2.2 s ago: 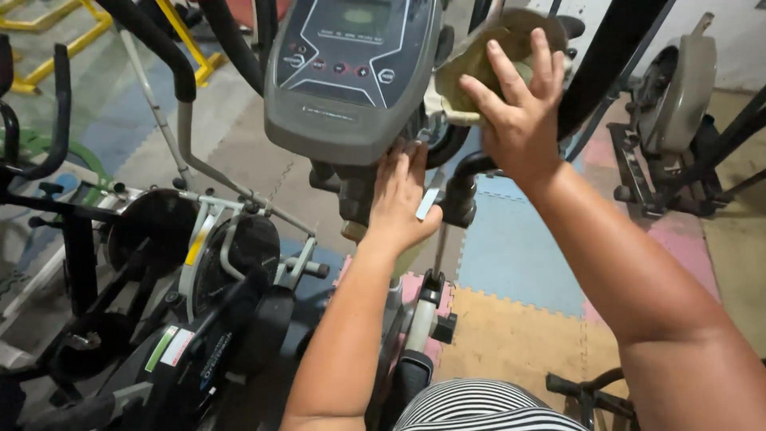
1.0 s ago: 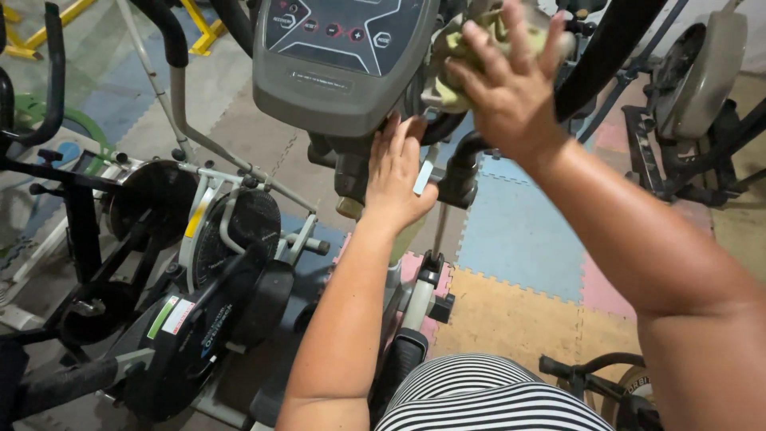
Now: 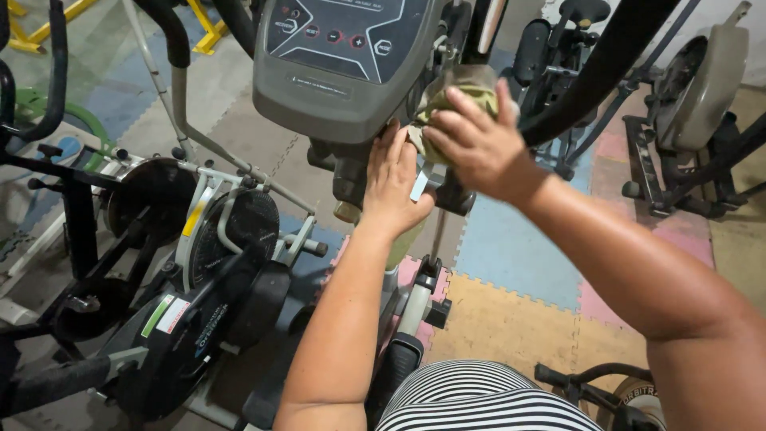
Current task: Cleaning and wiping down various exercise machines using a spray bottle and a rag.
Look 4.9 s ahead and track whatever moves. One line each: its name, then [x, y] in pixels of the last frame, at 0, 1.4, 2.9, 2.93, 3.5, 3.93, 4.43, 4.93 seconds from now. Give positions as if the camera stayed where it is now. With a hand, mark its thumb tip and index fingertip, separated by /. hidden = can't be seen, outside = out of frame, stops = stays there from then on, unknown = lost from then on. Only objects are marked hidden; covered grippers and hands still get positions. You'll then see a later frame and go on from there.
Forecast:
yellow-green cleaning rag: [461, 110] [470, 94] [460, 83] [464, 83] [458, 106] [448, 142] [463, 92] [476, 62]
clear spray bottle with pale blue nozzle: [407, 230] [406, 233] [408, 231] [408, 231] [406, 233] [409, 234] [426, 239] [423, 230]
left hand: [426, 191]/[412, 135] [427, 193]/[418, 134] [428, 190]/[420, 132] [427, 190]/[419, 132] [425, 190]/[417, 135] [427, 189]/[421, 129] [446, 191]/[441, 146] [441, 181]/[432, 132]
right hand: [452, 146]/[432, 130] [463, 135]/[440, 112] [468, 124]/[450, 97] [464, 129]/[447, 104] [463, 138]/[434, 118] [457, 186]/[443, 154] [463, 98]/[483, 66] [490, 42]/[463, 44]

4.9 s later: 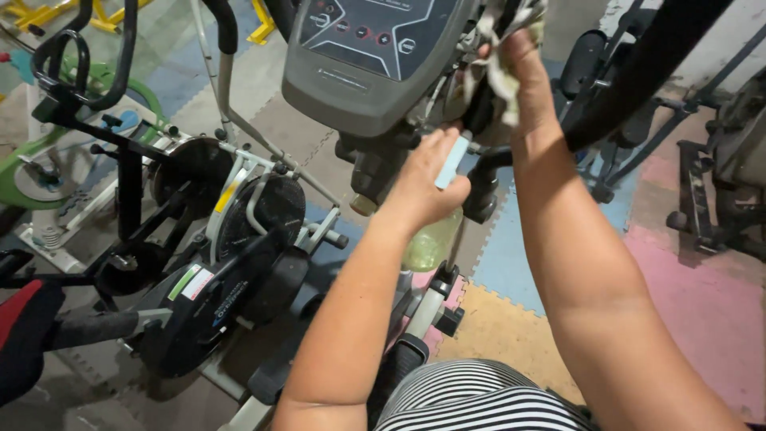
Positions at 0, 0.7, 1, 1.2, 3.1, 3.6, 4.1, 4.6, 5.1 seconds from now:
yellow-green cleaning rag: [503, 60] outside hidden hidden outside [536, 25] [458, 171] [365, 181] [381, 162]
clear spray bottle with pale blue nozzle: [433, 224] [465, 214] [460, 215] [461, 212] [474, 168] [440, 237] [389, 262] [343, 262] [341, 260]
left hand: [456, 177]/[452, 127] [511, 170]/[493, 74] [498, 173]/[485, 85] [503, 168]/[477, 79] [509, 128]/[512, 27] [471, 196]/[467, 124] [413, 222]/[404, 164] [354, 216]/[329, 165] [348, 217]/[319, 172]
right hand: [518, 40]/[491, 41] [496, 21]/outside unknown

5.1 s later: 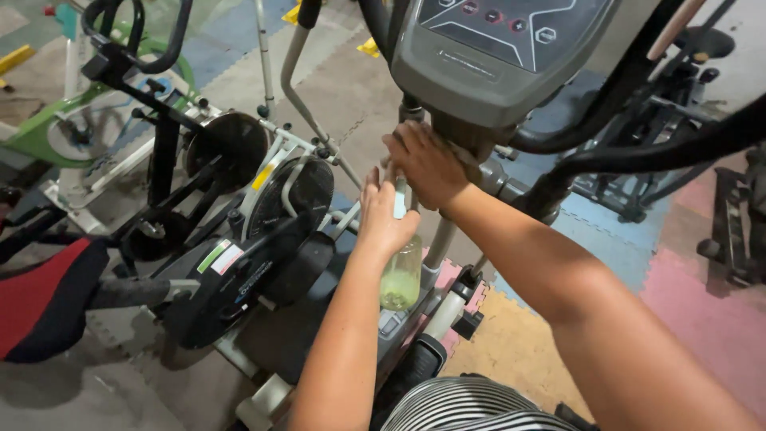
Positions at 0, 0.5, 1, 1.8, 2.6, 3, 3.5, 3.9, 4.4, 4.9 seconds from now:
yellow-green cleaning rag: [455, 162] [423, 155] [418, 199] [484, 138] [458, 124] [424, 104] [440, 107] [426, 114] [505, 114] [523, 127]
clear spray bottle with pale blue nozzle: [401, 257] [411, 261] [419, 282] [440, 267] [412, 242] [416, 234] [412, 239] [419, 240] [429, 245] [429, 244]
left hand: [413, 214]/[389, 165] [422, 217]/[395, 168] [418, 231]/[383, 191] [445, 219]/[415, 171] [424, 195]/[405, 146] [429, 192]/[413, 144] [426, 197]/[414, 150] [431, 196]/[416, 147] [440, 198]/[418, 146] [447, 197]/[435, 146]
right hand: [399, 171]/[391, 141] [425, 200]/[411, 171] [409, 193]/[412, 177] [487, 175]/[464, 148] [480, 151]/[458, 124] [438, 137]/[426, 106] [470, 134]/[451, 109] [463, 139]/[443, 117] [513, 130]/[542, 99] [519, 137]/[530, 110]

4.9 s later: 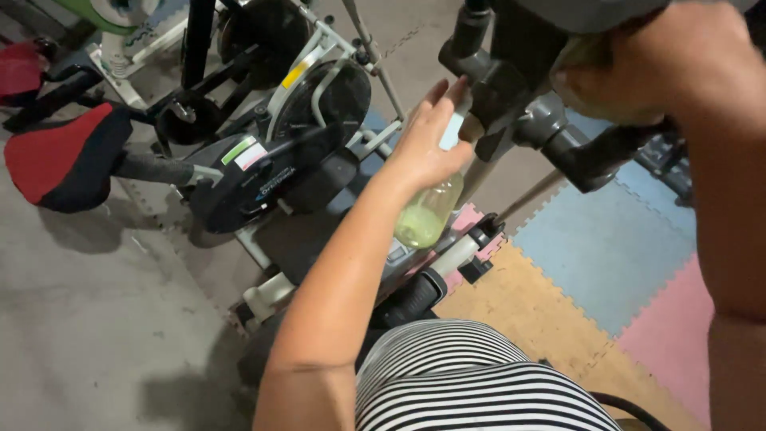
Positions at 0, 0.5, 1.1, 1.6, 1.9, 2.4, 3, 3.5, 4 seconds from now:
yellow-green cleaning rag: [583, 66] [590, 58] [585, 55] outside outside outside outside outside outside
clear spray bottle with pale blue nozzle: [431, 198] [452, 192] [451, 186] [428, 165] [399, 147] [383, 139] [415, 110] [412, 110] [407, 113]
left hand: [464, 146]/[461, 78] [489, 140]/[498, 74] [488, 137]/[502, 76] [467, 109]/[474, 17] [423, 89]/[407, 4] [403, 74]/outside [444, 44]/outside [445, 41]/outside [445, 46]/outside
right hand: [573, 79]/[599, 42] [564, 65]/[579, 54] [546, 88]/[562, 58] [556, 31]/outside outside [450, 39]/outside outside outside outside

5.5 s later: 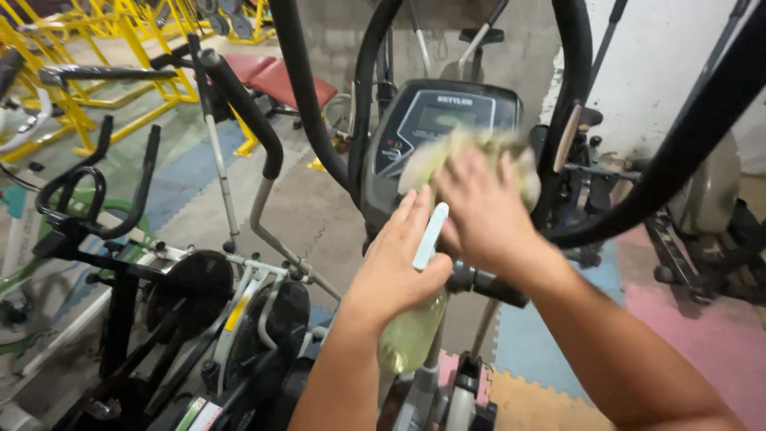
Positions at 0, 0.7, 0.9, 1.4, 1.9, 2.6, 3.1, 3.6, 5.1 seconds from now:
yellow-green cleaning rag: [469, 165] [450, 106] [414, 148] [447, 83] [441, 183] [434, 110] [444, 177] [427, 112] [362, 171]
clear spray bottle with pale blue nozzle: [413, 314] [370, 323] [370, 319] [366, 322] [369, 333] [395, 310] [387, 311] [374, 323] [351, 358]
left hand: [441, 262]/[422, 191] [374, 266]/[349, 211] [375, 262]/[345, 209] [374, 263]/[345, 208] [380, 271]/[353, 211] [404, 257]/[375, 192] [399, 256]/[368, 192] [379, 272]/[350, 213] [356, 301]/[325, 243]
right hand: [447, 200]/[453, 157] [396, 118]/[414, 115] [376, 199]/[388, 186] [403, 89]/[420, 78] [432, 232]/[401, 207] [402, 115]/[400, 88] [423, 206]/[412, 164] [396, 108]/[404, 86] [365, 207]/[352, 179]

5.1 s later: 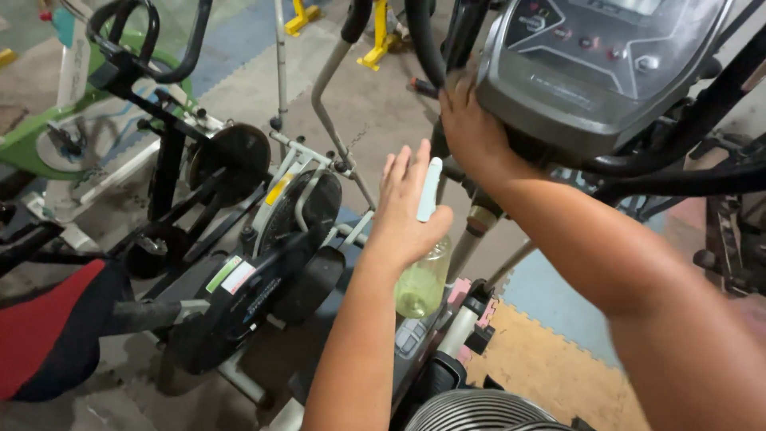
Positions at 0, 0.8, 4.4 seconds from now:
yellow-green cleaning rag: [469, 74] [473, 35] outside
clear spray bottle with pale blue nozzle: [423, 263] [427, 207] [451, 124]
left hand: [440, 210]/[421, 143] [434, 153]/[407, 91] [469, 60]/outside
right hand: [459, 117]/[454, 81] [475, 71]/[458, 53] outside

